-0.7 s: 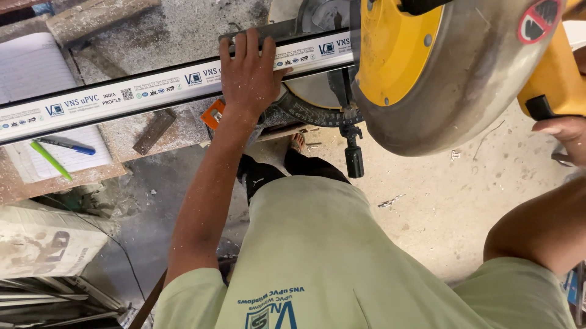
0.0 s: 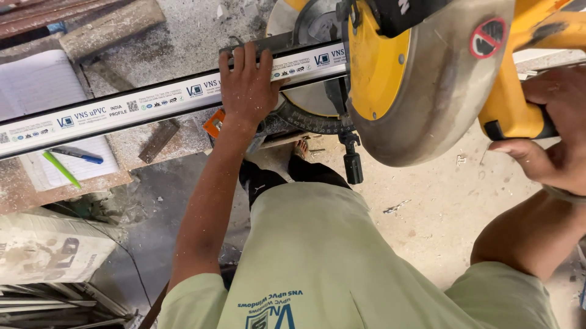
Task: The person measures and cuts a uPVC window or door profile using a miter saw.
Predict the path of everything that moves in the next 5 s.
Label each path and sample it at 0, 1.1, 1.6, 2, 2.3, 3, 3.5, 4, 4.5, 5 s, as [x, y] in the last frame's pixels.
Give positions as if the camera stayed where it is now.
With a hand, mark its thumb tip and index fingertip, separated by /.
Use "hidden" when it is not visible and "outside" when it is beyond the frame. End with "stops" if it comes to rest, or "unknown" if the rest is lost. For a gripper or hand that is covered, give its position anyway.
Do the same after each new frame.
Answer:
yellow miter saw head: [440, 69] [411, 61] [422, 45] stops
short white uPVC profile: [137, 105] [138, 87] [141, 90] [173, 80] [261, 94] outside outside outside outside hidden
left hand: [280, 80]/[264, 54] [282, 74]/[265, 46] [283, 69]/[266, 44] [282, 77]/[259, 39] [192, 106]/[181, 86] [323, 293]/[340, 299] outside outside [317, 257]/[321, 246] [455, 74]/[463, 40]
right hand: [484, 148]/[519, 99] [416, 155]/[450, 131] unknown

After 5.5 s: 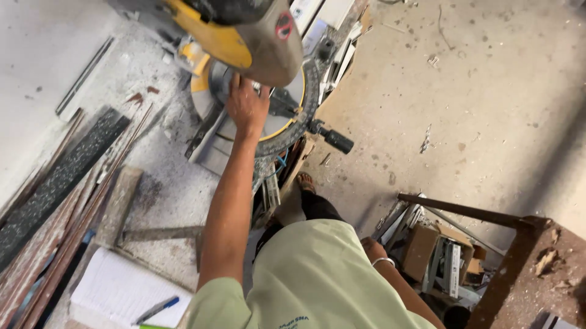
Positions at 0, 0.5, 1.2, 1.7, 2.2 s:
long white uPVC profile: [305, 16] [271, 101] [247, 161] [207, 230] [194, 252]
orange tape measure: [250, 201] [250, 201] [250, 201] [261, 171] [257, 235]
left hand: [268, 83]/[251, 72] [215, 219]/[196, 214] [211, 274]/[189, 274] outside [251, 252]/[231, 252]
right hand: [360, 243]/[362, 240] [355, 189]/[357, 186] [278, 200]/[275, 191] [266, 186]/[259, 156] [269, 236]/[248, 223]

